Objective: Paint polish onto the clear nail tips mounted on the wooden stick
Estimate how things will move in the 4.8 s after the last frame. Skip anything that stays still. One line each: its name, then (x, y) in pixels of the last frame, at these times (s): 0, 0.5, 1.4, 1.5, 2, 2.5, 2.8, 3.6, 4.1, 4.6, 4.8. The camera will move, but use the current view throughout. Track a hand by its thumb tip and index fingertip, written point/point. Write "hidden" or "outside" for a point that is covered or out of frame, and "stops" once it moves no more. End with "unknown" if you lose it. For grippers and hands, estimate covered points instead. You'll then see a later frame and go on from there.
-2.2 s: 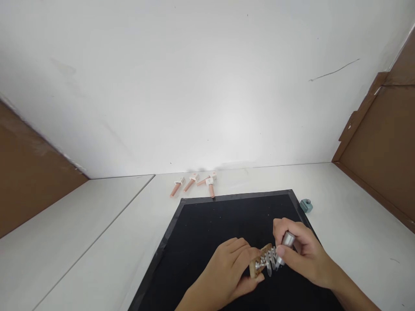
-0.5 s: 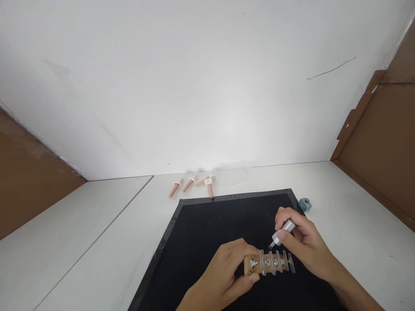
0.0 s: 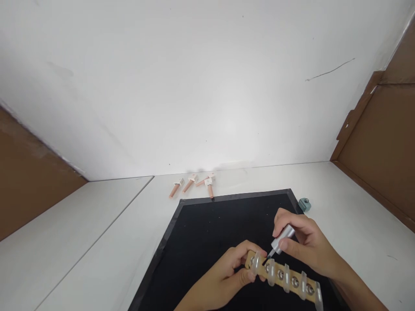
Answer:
wooden stick with clear nail tips: (283, 277) (286, 278) (285, 281) (285, 282) (285, 286) (281, 292) (283, 292) (279, 300) (278, 274) (272, 257) (275, 264)
polish brush with silver cap: (281, 240) (281, 239) (281, 233) (280, 241) (280, 231) (277, 237) (274, 239) (279, 230) (288, 218) (295, 211) (292, 214)
left hand: (258, 274)/(263, 265) (263, 274)/(265, 269) (261, 276)/(264, 269) (261, 275)/(265, 269) (260, 279)/(267, 270) (254, 273)/(268, 269) (256, 270)/(272, 271) (251, 279)/(267, 276) (254, 265)/(264, 257) (249, 251)/(258, 243) (251, 255)/(260, 249)
right hand: (277, 241)/(275, 244) (274, 241)/(271, 245) (274, 231)/(274, 239) (274, 236)/(273, 242) (272, 226)/(273, 235) (273, 233)/(270, 237) (270, 238)/(267, 241) (271, 226)/(271, 230) (283, 212)/(281, 217) (295, 202)/(290, 212) (291, 205)/(289, 214)

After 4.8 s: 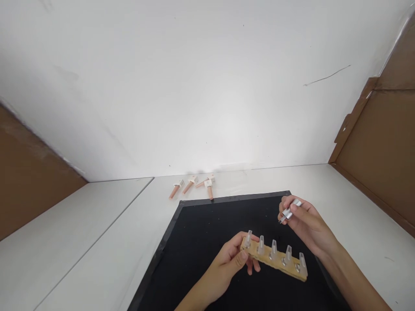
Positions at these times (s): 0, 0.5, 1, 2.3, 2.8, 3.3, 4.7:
wooden stick with clear nail tips: (274, 257) (279, 267) (282, 269) (279, 265) stops
polish brush with silver cap: (290, 210) (281, 233) (279, 234) (314, 189) (310, 193) (313, 192) (315, 191)
left hand: (251, 248)/(260, 245) (257, 255)/(265, 255) (258, 257)/(267, 255) (258, 254)/(266, 249) stops
right hand: (288, 202)/(286, 211) (281, 229)/(276, 239) (277, 229)/(275, 239) (309, 184)/(312, 192) (304, 192)/(310, 201) (308, 189)/(312, 198) (310, 189)/(312, 196)

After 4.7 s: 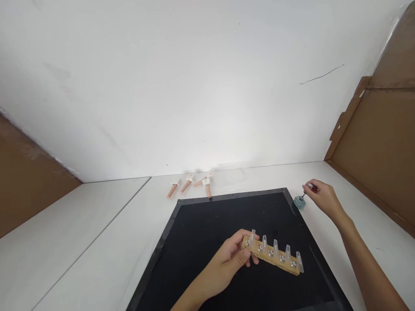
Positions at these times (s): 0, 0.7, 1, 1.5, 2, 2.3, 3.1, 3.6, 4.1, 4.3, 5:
wooden stick with clear nail tips: (272, 256) (272, 256) (270, 253) (271, 257) (272, 259) (270, 261) (267, 264) (268, 262) (268, 265) stops
polish brush with silver cap: (309, 187) (304, 188) (304, 188) (279, 225) (276, 226) (279, 223) (279, 227) (277, 232) (279, 227) stops
left hand: (254, 246)/(260, 243) (254, 247)/(260, 242) (252, 245)/(259, 240) (252, 247)/(259, 242) (251, 249)/(260, 245) (250, 249)/(259, 248) (252, 254)/(259, 253) (255, 259)/(259, 260) (255, 264)/(258, 264) (255, 265)/(257, 265) (254, 267)/(257, 266)
right hand: (304, 185)/(305, 193) (299, 187)/(301, 193) (300, 184)/(300, 190) (276, 221)/(273, 229) (273, 219)/(271, 229) (276, 215)/(275, 227) (274, 218)/(277, 233) (271, 225)/(276, 239) (272, 219)/(277, 232) (274, 218)/(278, 231) (272, 215)/(275, 227)

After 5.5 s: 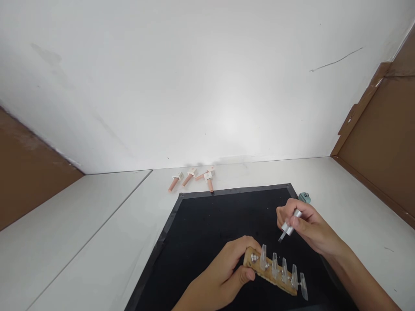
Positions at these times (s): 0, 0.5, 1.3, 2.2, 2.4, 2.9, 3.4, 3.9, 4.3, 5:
wooden stick with clear nail tips: (271, 271) (271, 269) (271, 270) (271, 267) (271, 266) (271, 267) (271, 266) (269, 264) stops
polish brush with silver cap: (290, 224) (288, 229) (288, 224) (287, 231) (285, 230) (287, 235) (285, 234) (288, 233) (288, 236) (285, 236)
left hand: (255, 272)/(258, 266) (256, 269)/(260, 264) (255, 271)/(260, 264) (257, 266)/(261, 261) (258, 266)/(261, 261) (256, 266)/(261, 263) (257, 265)/(261, 261) (255, 263)/(260, 257) (254, 259)/(259, 256) (254, 259)/(260, 255)
right hand: (290, 219)/(290, 229) (284, 232)/(284, 232) (284, 224)/(284, 225) (283, 232)/(282, 238) (280, 231)/(280, 238) (283, 234)/(282, 241) (281, 237)/(281, 244) (286, 237)/(284, 242) (285, 238)/(283, 245) (283, 236)/(281, 242)

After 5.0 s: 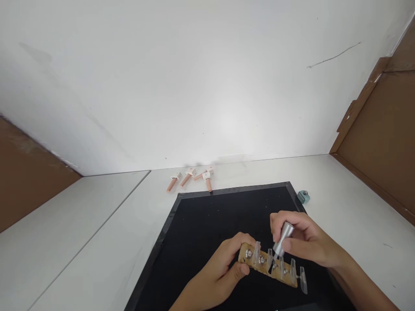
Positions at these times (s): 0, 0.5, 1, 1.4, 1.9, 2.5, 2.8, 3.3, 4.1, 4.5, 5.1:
wooden stick with clear nail tips: (268, 265) (268, 264) (272, 271) (269, 272) (271, 272) (271, 272) (270, 274) (271, 274) (271, 276) (271, 278) (270, 282)
polish brush with silver cap: (283, 240) (283, 229) (281, 236) (285, 229) (282, 239) (281, 239) (282, 235) (280, 237) (280, 232) (282, 230) (286, 221)
left hand: (250, 264)/(258, 258) (248, 261)/(259, 253) (245, 254)/(256, 252) (240, 252)/(255, 250) (242, 251)/(258, 250) (241, 252)/(257, 250) (240, 254)/(257, 252) (242, 255)/(257, 252) (241, 256)/(256, 254) (240, 259)/(256, 255) (240, 261)/(255, 259)
right hand: (280, 241)/(278, 246) (278, 229)/(276, 237) (281, 236)/(274, 239) (287, 233)/(282, 233) (279, 249)/(276, 248) (276, 244)/(276, 246) (277, 241)/(276, 244) (279, 246)/(275, 243) (278, 237)/(274, 235) (277, 233)/(274, 232) (283, 222)/(278, 222)

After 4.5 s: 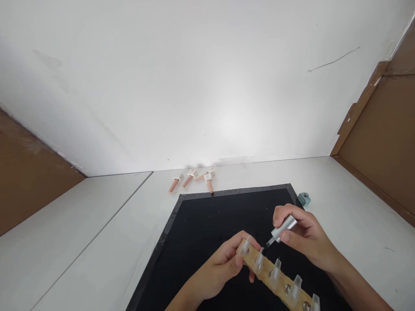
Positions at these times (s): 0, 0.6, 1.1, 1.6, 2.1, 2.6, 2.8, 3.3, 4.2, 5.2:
wooden stick with clear nail tips: (272, 277) (271, 280) (273, 281) (277, 281) (279, 281) (277, 285) (276, 288) (279, 285) (277, 285) (276, 281)
polish brush with silver cap: (283, 230) (287, 221) (287, 229) (283, 239) (282, 239) (285, 234) (286, 229) (281, 240) (285, 234) (284, 240)
left hand: (243, 258)/(258, 255) (243, 260)/(257, 258) (244, 259)/(260, 258) (251, 257)/(264, 260) (252, 256)/(264, 259) (251, 260)/(264, 261) (250, 263)/(263, 264) (254, 261)/(263, 262) (251, 261)/(263, 261) (248, 257)/(261, 258)
right hand: (278, 233)/(276, 232) (284, 222)/(280, 222) (287, 223)/(286, 236) (281, 243)/(278, 247) (276, 242)/(278, 248) (278, 234)/(281, 241) (280, 227)/(282, 235) (277, 240)/(278, 247) (283, 231)/(278, 237) (283, 243)/(278, 248)

